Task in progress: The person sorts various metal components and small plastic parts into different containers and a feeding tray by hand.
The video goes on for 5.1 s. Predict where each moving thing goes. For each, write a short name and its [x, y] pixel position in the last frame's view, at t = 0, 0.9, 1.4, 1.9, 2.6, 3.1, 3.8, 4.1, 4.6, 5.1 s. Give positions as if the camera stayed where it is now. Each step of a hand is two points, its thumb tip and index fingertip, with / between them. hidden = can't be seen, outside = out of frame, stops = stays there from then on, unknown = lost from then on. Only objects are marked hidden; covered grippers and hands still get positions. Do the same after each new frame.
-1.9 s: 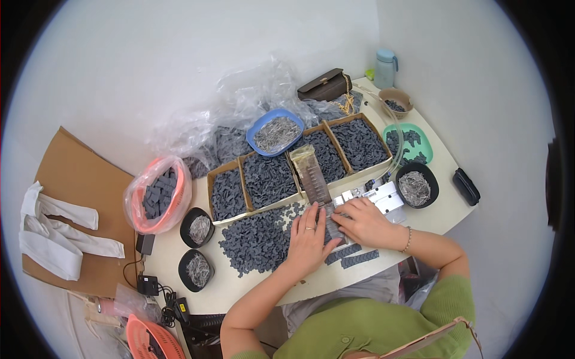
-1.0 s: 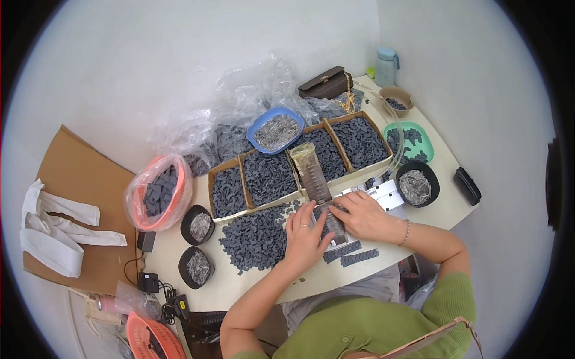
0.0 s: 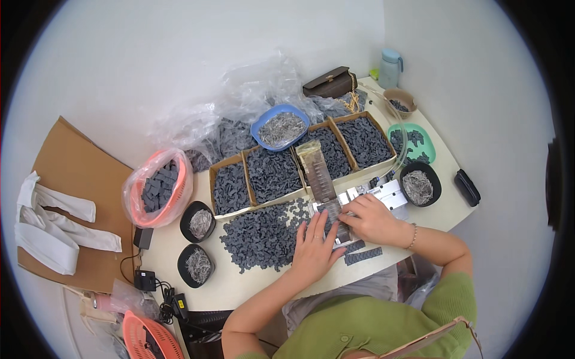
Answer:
hinged brown metal jig lid: [317, 171] [317, 171] [333, 219] [334, 219] [317, 172] stops
left hand: [342, 249]/[335, 223] [335, 243]/[324, 215] [301, 231]/[290, 209] [306, 241]/[304, 224] [320, 228]/[319, 226] [188, 182]/[183, 176] [321, 229]/[316, 222] [332, 246]/[330, 238] [288, 206]/[286, 203] [287, 171]/[279, 158]
right hand: [353, 226]/[343, 217] [303, 135]/[307, 126] [349, 256]/[340, 252] [348, 253]/[342, 250] [363, 152]/[359, 149] [369, 152]/[364, 149] [344, 229]/[341, 225] [346, 229]/[341, 223] [344, 245]/[339, 238] [342, 250]/[340, 242]

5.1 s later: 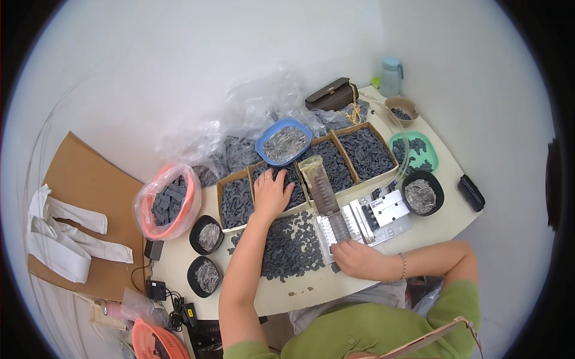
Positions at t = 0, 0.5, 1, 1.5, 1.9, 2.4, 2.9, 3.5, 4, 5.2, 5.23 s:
left hand: [292, 184]/[284, 171] [274, 187]/[276, 180] [293, 194]/[293, 191] [335, 259]/[335, 244] [292, 251]/[291, 244] [279, 244]/[281, 239] [318, 233]/[315, 227] [325, 255]/[329, 240] [283, 237]/[289, 231] [331, 245]/[332, 234] [327, 245]/[328, 235]
right hand: [346, 261]/[344, 252] [330, 167]/[330, 165] [342, 174]/[340, 172] [341, 240]/[339, 236] [336, 245]/[327, 241] [325, 230]/[321, 227] [343, 249]/[334, 244] [311, 228]/[308, 226] [308, 228]/[309, 227] [336, 226]/[334, 221] [337, 230]/[333, 223]

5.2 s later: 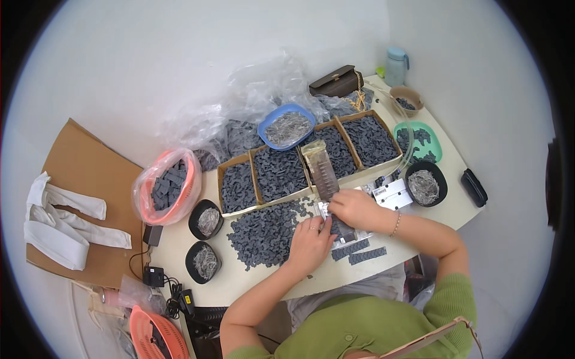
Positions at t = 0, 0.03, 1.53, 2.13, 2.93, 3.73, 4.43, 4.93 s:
left hand: [331, 233]/[332, 222] [327, 233]/[328, 222] [310, 233]/[316, 220] [205, 261]/[202, 259] [192, 258]/[192, 260] [341, 248]/[342, 235] [264, 226]/[256, 213] [206, 224]/[205, 223]
right hand: [336, 214]/[335, 208] [337, 218]/[334, 211] [341, 207]/[341, 201] [367, 200]/[359, 192] [435, 189]/[433, 187] [382, 214]/[380, 208] [358, 236]/[346, 232] [304, 132]/[302, 128]

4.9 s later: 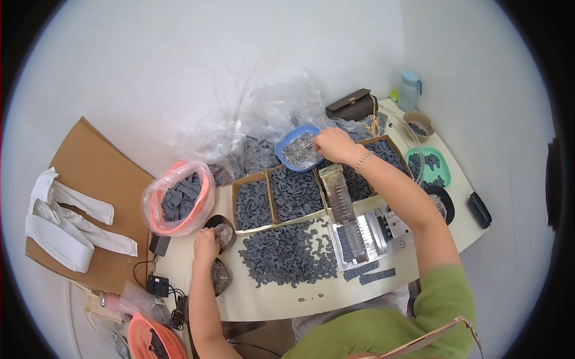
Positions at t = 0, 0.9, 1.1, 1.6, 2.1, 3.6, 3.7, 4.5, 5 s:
left hand: [216, 239]/[215, 237] [347, 251]/[352, 245] [347, 253]/[355, 245] [346, 263]/[344, 240] [350, 256]/[341, 232] [345, 262]/[349, 238] [345, 262]/[349, 238] [344, 262]/[349, 237] [348, 268]/[347, 242]
right hand: [321, 154]/[319, 150] [318, 145]/[318, 145] [320, 142]/[320, 142] [351, 222]/[352, 218] [358, 236]/[350, 227] [368, 236]/[352, 227] [368, 236]/[352, 227] [371, 242]/[359, 232] [368, 250]/[357, 239]

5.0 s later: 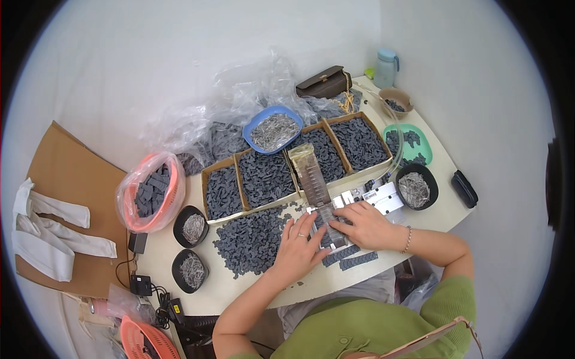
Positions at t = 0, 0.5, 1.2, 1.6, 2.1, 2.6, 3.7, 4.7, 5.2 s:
hinged brown metal jig lid: [310, 174] [310, 174] [310, 174] [309, 179] [323, 197] [329, 227] [310, 175] stops
left hand: [327, 252]/[324, 226] [331, 255]/[326, 227] [326, 241]/[317, 218] [321, 211]/[318, 207] [283, 221]/[283, 211] [268, 235]/[271, 233] [316, 230]/[322, 215] [170, 185]/[167, 179] [217, 191]/[221, 188]
right hand: [348, 232]/[334, 222] [340, 229]/[335, 222] [290, 130]/[294, 125] [300, 147]/[305, 142] [319, 199]/[315, 184] [344, 269]/[334, 259] [366, 137]/[362, 131] [363, 172]/[360, 168] [345, 204]/[344, 200]

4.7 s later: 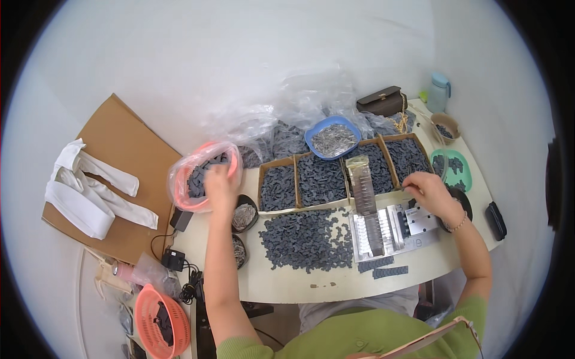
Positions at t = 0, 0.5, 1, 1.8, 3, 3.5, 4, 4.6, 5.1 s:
left hand: [231, 171]/[229, 166] [274, 185]/[278, 184] [362, 255]/[362, 250] [323, 199]/[323, 193] [360, 260]/[368, 248] [329, 225]/[333, 218] [363, 238]/[363, 232] [323, 223]/[321, 222] [334, 222]/[336, 219]
right hand: [409, 190]/[408, 185] [389, 217]/[388, 212] [380, 234]/[377, 229] [378, 259]/[367, 249] [370, 245]/[365, 239] [376, 249]/[367, 241] [353, 211]/[350, 209] [350, 216]/[346, 212] [371, 242]/[363, 235]

